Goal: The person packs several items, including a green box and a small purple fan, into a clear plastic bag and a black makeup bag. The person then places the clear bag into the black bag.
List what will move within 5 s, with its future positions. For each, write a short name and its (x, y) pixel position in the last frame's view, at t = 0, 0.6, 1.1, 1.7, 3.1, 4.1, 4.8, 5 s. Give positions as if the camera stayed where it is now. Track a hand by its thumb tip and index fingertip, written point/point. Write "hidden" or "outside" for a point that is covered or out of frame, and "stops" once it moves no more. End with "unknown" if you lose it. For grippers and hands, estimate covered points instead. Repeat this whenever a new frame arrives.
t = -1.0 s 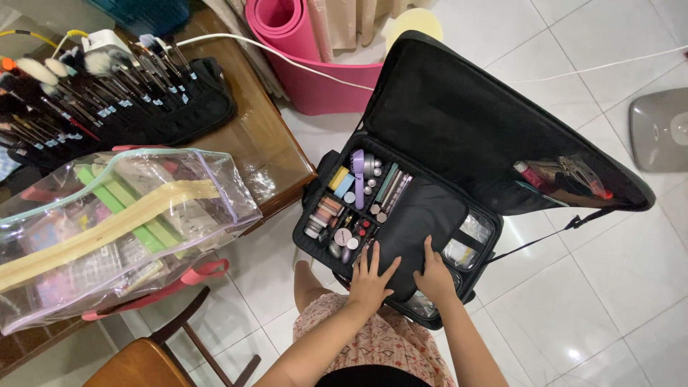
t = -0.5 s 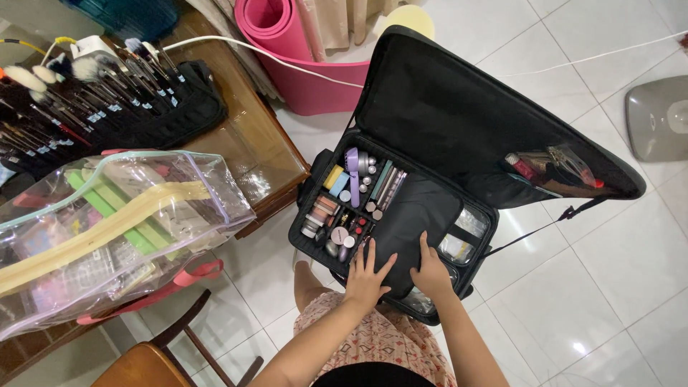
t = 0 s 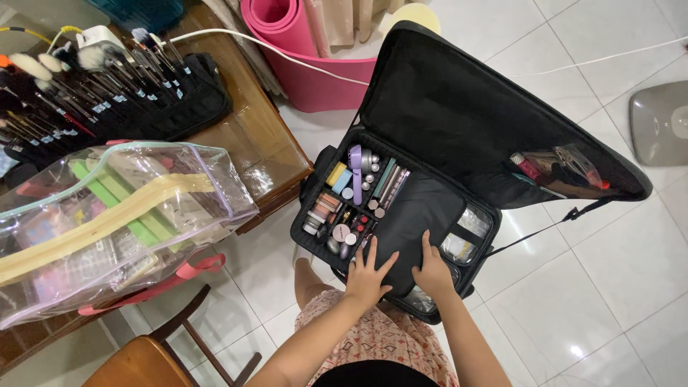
small purple handheld fan: (356, 169) (356, 169) (356, 169) (356, 169) (357, 164) (409, 258) (423, 295) (440, 314)
black padded divider flap of the makeup case: (415, 227) (415, 227) (415, 227) (415, 227) (415, 227) (415, 227) (415, 227) (397, 205)
left hand: (389, 288)/(398, 253) (390, 273)/(372, 244) (398, 277)/(375, 240) (390, 260)/(387, 238) (362, 195)/(352, 183) (364, 154)/(351, 146) (382, 167)/(374, 157) (391, 216)/(383, 189)
right hand: (416, 270)/(430, 230) (422, 275)/(435, 248) (412, 309)/(424, 278) (410, 264)/(412, 240) (405, 269)/(408, 247) (402, 298)/(414, 269) (412, 334)/(427, 306) (424, 354)/(442, 328)

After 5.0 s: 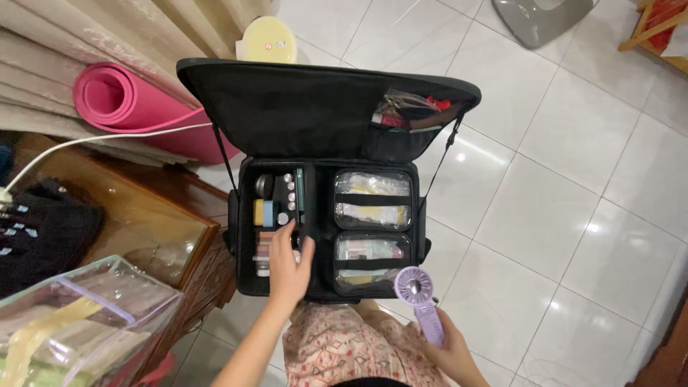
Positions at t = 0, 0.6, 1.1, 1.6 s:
small purple handheld fan: (419, 299) (427, 287) (429, 291) (425, 285)
black padded divider flap of the makeup case: (313, 228) (290, 228) stops
left hand: (312, 241)/(292, 221) (330, 271)/(323, 260) (334, 247)/(334, 239) (334, 252)/(331, 244)
right hand: (425, 345)/(429, 309) (433, 333)/(436, 298) (435, 335)/(439, 301) (433, 329)/(435, 295)

